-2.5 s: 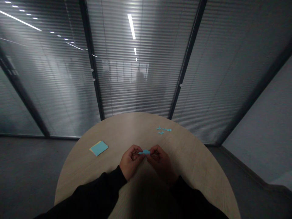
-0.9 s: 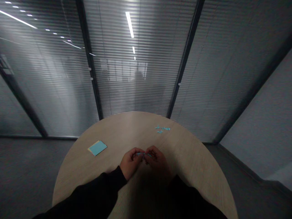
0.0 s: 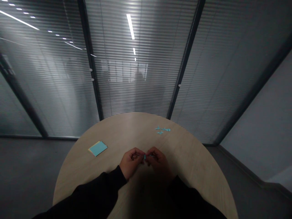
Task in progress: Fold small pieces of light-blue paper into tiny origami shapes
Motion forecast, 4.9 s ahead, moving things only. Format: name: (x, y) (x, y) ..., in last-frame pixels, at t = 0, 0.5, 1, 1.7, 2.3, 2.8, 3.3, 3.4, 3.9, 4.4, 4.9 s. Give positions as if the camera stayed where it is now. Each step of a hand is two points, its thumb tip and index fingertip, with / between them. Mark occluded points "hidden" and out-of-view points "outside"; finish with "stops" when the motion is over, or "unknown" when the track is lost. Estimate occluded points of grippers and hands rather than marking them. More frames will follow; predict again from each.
right hand: (147, 157)/(148, 156) (148, 153)/(148, 150) (147, 155)/(146, 149) (146, 155)/(146, 156) (146, 156)/(146, 157) (145, 156)/(146, 158) (146, 154)/(146, 156) (145, 155)/(146, 156) (145, 158)/(146, 159) stops

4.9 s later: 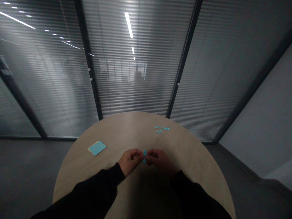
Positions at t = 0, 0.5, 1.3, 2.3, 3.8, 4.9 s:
folded light-blue paper piece: (145, 156) (145, 154) (145, 156) (141, 151) (144, 150) (143, 149)
left hand: (145, 155)/(143, 159) (145, 155)/(142, 159) (145, 155)/(145, 157) (143, 152)/(142, 153) (144, 151)/(144, 151) (144, 152)/(142, 152)
right hand: (144, 158)/(146, 159) (144, 157)/(146, 156) (144, 154)/(144, 155) (145, 153)/(144, 151) (145, 151)/(146, 147) (145, 152)/(145, 153)

